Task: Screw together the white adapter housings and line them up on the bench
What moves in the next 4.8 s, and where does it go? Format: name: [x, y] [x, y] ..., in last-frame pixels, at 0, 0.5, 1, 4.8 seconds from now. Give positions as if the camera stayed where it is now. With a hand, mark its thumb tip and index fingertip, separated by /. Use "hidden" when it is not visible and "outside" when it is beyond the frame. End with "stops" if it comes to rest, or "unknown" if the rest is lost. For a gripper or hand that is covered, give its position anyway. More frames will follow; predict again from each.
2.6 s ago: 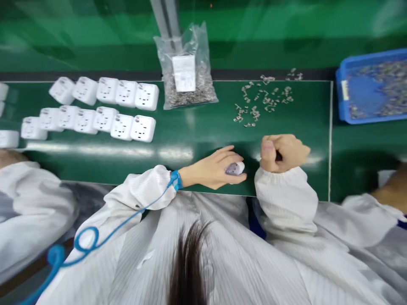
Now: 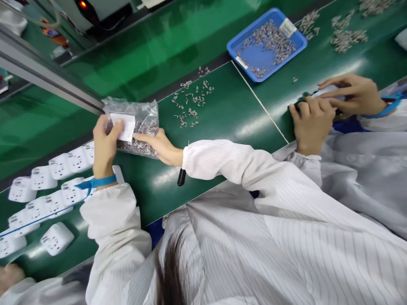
clear plastic bag of metal clips: [132, 129] [145, 132] [142, 127] [136, 122]
left hand: [123, 123]/[120, 122] [136, 122]/[130, 123] [135, 118]/[127, 115] [121, 105]/[114, 102]

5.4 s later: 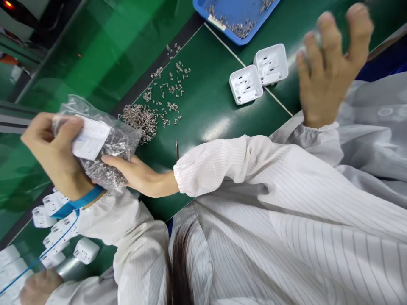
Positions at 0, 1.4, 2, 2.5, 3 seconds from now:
clear plastic bag of metal clips: [100, 144] [96, 146] [88, 141] [100, 150] [102, 158]
left hand: [90, 123]/[84, 121] [77, 139]/[64, 138] [66, 154]/[43, 150] [105, 166]/[65, 155] [115, 172]/[83, 157]
right hand: [356, 52]/[310, 80] [94, 180]/[104, 154] [104, 165]/[121, 139] [110, 150]/[104, 125] [87, 154]/[101, 150]

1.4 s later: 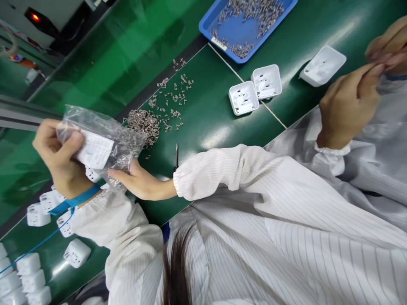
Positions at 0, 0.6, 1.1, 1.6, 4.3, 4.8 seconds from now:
clear plastic bag of metal clips: [102, 146] [95, 140] [108, 148] [113, 153] [79, 142] [79, 142]
black screwdriver: [176, 163] [176, 163] [176, 163] [176, 163] hidden [218, 150]
white adapter housing: [244, 98] [244, 98] [244, 98] [244, 98] hidden [223, 136]
left hand: [86, 138]/[73, 136] [73, 152]/[52, 146] [107, 165]/[71, 152] [116, 172]/[87, 155] [172, 173]/[173, 168] [156, 159]/[151, 152]
right hand: [96, 177]/[107, 153] [108, 164]/[125, 141] [115, 150]/[111, 126] [93, 152]/[106, 150] unknown

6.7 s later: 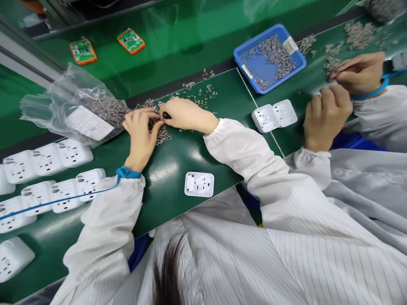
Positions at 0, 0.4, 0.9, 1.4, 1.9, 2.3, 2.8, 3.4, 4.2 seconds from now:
black screwdriver: [167, 115] [169, 113] [174, 120] [172, 131] [178, 127] [179, 128] [179, 125] [182, 121] [180, 131]
left hand: [161, 122]/[159, 117] [162, 127]/[161, 119] [153, 127]/[152, 124] [162, 130]/[151, 128] [164, 133]/[162, 124] [164, 132]/[157, 125] [162, 131]/[157, 126] [166, 137]/[161, 123] [158, 131]/[162, 125]
right hand: [165, 119]/[164, 119] [166, 115]/[166, 117] [161, 127]/[159, 122] [159, 134]/[154, 125] [164, 130]/[166, 125] [164, 132]/[166, 127] [164, 126]/[166, 124] [166, 122]/[166, 117] [164, 132]/[162, 127]

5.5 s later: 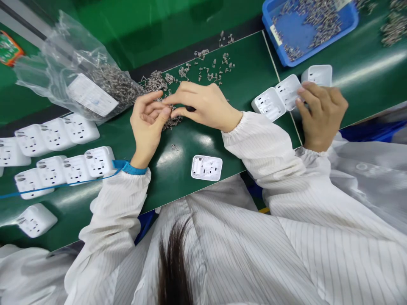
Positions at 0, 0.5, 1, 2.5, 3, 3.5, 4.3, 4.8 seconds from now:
black screwdriver: [189, 108] [190, 108] [185, 111] hidden hidden [217, 80] hidden hidden
small metal clip: [172, 108] [170, 107] [168, 106] hidden hidden hidden [174, 139] [176, 135]
left hand: [171, 111]/[161, 95] [169, 109]/[156, 101] [169, 108]/[159, 108] [214, 76]/[209, 62] [190, 83]/[196, 75] [175, 104]/[179, 100] [174, 141]/[166, 136] [178, 140]/[179, 131]
right hand: [171, 112]/[167, 101] [173, 105]/[174, 102] [174, 108]/[168, 101] [230, 67]/[224, 62] unknown

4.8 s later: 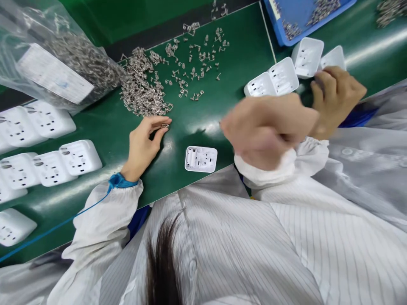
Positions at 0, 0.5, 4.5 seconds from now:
black screwdriver: hidden [207, 142] [330, 285]
left hand: [169, 130]/[169, 120] [172, 125]/[174, 121] [218, 162]/[214, 144]

